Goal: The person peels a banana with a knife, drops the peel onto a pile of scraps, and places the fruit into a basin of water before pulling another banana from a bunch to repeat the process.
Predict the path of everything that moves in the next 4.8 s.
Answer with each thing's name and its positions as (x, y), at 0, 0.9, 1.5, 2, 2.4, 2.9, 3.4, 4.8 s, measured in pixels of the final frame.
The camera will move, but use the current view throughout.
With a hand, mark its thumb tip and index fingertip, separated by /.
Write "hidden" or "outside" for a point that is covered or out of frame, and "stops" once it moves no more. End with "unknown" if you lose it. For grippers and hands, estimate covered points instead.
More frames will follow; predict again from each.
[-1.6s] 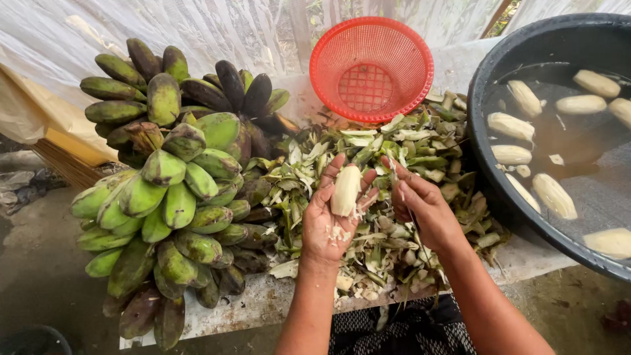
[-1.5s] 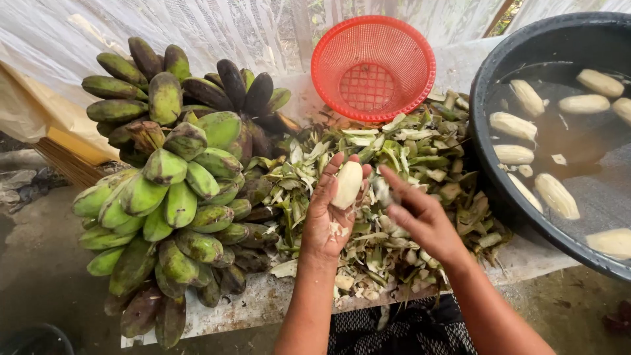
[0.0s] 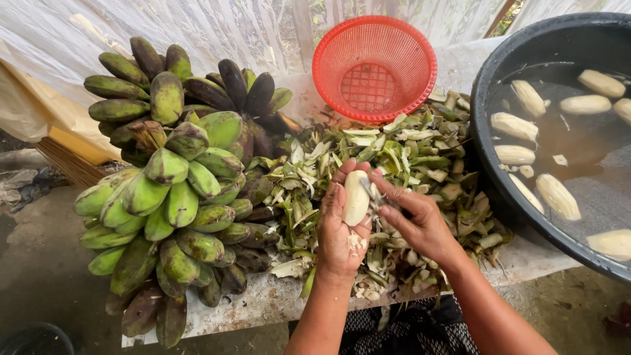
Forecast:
peeled pale banana: (355, 197) (352, 206) (345, 199) (344, 199) (344, 202) (348, 209) (348, 210) (377, 211)
steel knife: (383, 200) (388, 187) (369, 222) (366, 233) (368, 229) (392, 195) (381, 220) (439, 207)
left hand: (335, 187)/(351, 163) (338, 193)/(354, 173) (338, 190)/(347, 171) (336, 190)/(341, 166) (332, 192)/(341, 172) (335, 193)/(348, 175) (342, 199)/(349, 185) (376, 214)/(371, 204)
right hand: (377, 213)/(372, 177) (384, 194)/(377, 163) (370, 226)/(361, 193) (367, 242)/(351, 207) (371, 234)/(357, 199) (388, 202)/(381, 170) (378, 227)/(367, 191) (419, 197)/(415, 191)

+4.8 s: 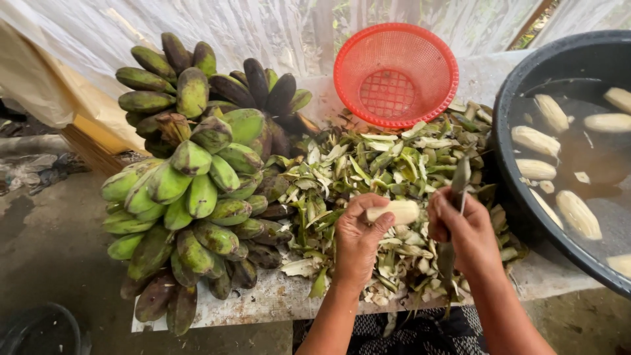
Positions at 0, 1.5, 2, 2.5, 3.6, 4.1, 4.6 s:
steel knife: (456, 212) (589, 224) hidden hidden hidden hidden hidden
bunch of green bananas: (189, 166) (189, 166) (197, 161) (376, 152) (350, 167) (362, 143) (373, 137)
single short green banana: hidden hidden hidden (457, 134) (439, 130) stops
left hand: (392, 215)/(387, 205) (279, 131)/(262, 91) (274, 139)/(282, 126) (448, 207)/(453, 202) (422, 226)/(433, 221) (433, 215)/(448, 206) (444, 212)/(459, 202)
right hand: (435, 201)/(430, 195) (630, 184)/(607, 166) unknown

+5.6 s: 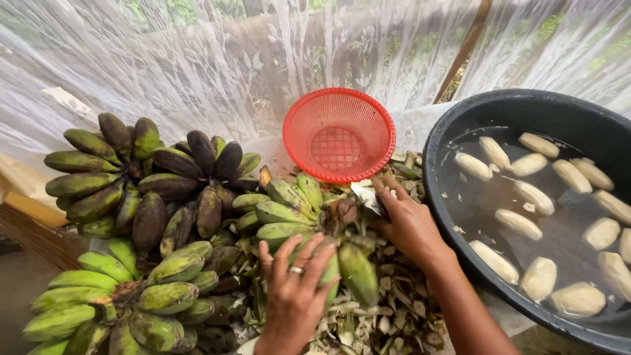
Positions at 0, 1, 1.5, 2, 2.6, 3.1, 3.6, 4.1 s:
steel knife: (375, 200) (389, 280) (395, 257) (366, 272) (380, 275) (407, 272) (392, 267) (355, 277)
bunch of green bananas: (304, 229) (247, 210) (248, 223) stops
single short green banana: hidden (362, 244) (336, 239) (343, 246) (355, 257) (331, 253) (335, 246) (330, 239)
left hand: (339, 280)/(330, 244) (297, 287)/(286, 245) (347, 256)/(334, 227) (347, 275)/(336, 231) (335, 277)/(348, 243) (322, 268)/(331, 239) (320, 256)/(324, 239) (313, 251)/(324, 237)
right hand: (372, 223)/(373, 179) (388, 230)/(356, 240) (385, 264)/(374, 226) (372, 281)/(364, 239) (374, 265)/(365, 243) (385, 243)/(388, 198) (394, 245)/(368, 230) (360, 294)/(362, 239)

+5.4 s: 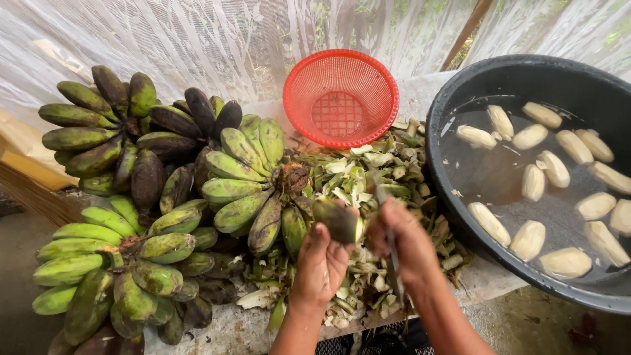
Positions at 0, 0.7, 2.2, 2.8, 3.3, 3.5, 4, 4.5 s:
steel knife: (389, 235) (353, 245) (349, 256) (352, 256) (351, 246) (349, 241) (373, 258) (389, 223)
single short green banana: (337, 221) (334, 215) (332, 221) (325, 218) (326, 216) (321, 220) (325, 227) (296, 221)
left hand: (325, 226)/(334, 205) (311, 214)/(326, 193) (309, 214)/(328, 198) (310, 218)/(319, 198) (314, 219)/(321, 199) (320, 224)/(320, 204) (330, 229)/(324, 208) (305, 222)/(302, 202)
right hand: (390, 203)/(372, 190) (360, 265)/(356, 218) (354, 272)/(349, 220) (351, 259)/(345, 220) (353, 259)/(350, 217) (352, 258)/(349, 219) (370, 232)/(353, 211) (388, 204)/(371, 179)

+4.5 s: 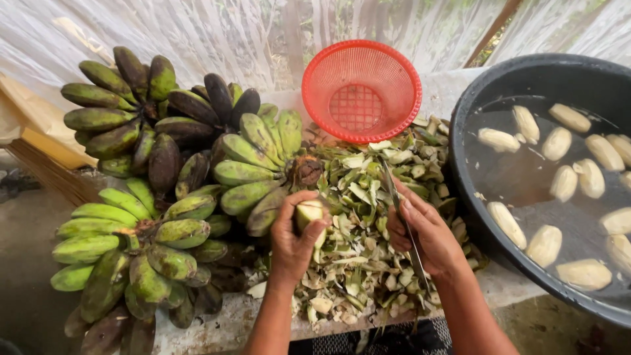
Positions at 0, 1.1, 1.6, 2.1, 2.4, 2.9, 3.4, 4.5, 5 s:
steel knife: (405, 225) (366, 249) (373, 251) (390, 250) (375, 255) (369, 251) (382, 248) (365, 242) (380, 253)
single short green banana: (311, 217) (337, 214) (342, 220) (342, 221) (341, 217) (343, 218) (347, 221) (341, 212) (340, 217)
left hand: (321, 219)/(317, 199) (312, 203)/(330, 186) (328, 212)/(338, 194) (330, 221)/(333, 197) (342, 230)/(338, 203) (350, 230)/(340, 206) (357, 232)/(346, 207) (317, 200)/(336, 184) (316, 203)/(335, 182)
right hand: (405, 206)/(388, 179) (364, 267)/(360, 219) (369, 253)/(364, 225) (385, 230)/(367, 200) (366, 249)/(357, 210) (367, 248)/(357, 217) (374, 228)/(360, 205) (363, 251)/(360, 218) (373, 239)/(367, 217)

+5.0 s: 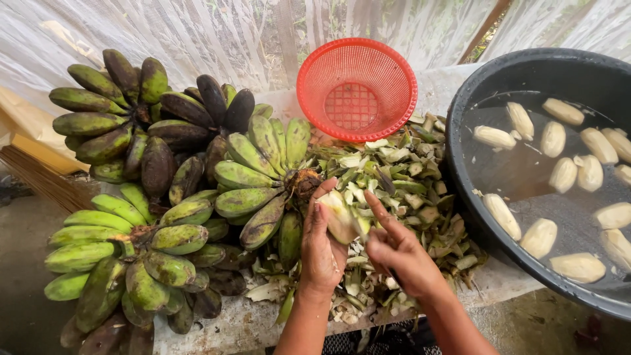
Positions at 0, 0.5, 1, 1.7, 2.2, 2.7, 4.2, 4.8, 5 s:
steel knife: (380, 251) (375, 252) (381, 256) (415, 242) (366, 247) (363, 248) (382, 261) (419, 244) (376, 232)
single short green banana: (338, 216) (344, 220) (346, 218) (347, 265) (335, 212) (332, 220) (351, 235) (317, 221) (328, 216)
left hand: (314, 203)/(332, 181) (333, 215)/(340, 189) (341, 214)/(345, 192) (332, 266)/(344, 230) (316, 209)/(326, 186) (317, 225)/(330, 200) (349, 241)/(350, 218) (281, 218)/(309, 199) (306, 211)/(320, 197)
right hand: (372, 238)/(366, 215) (369, 239)/(361, 214) (378, 237)/(366, 217) (406, 208)/(389, 197) (370, 260)/(369, 243) (365, 257)/(358, 223) (380, 233)/(358, 218) (416, 224)/(407, 190) (377, 246)/(394, 188)

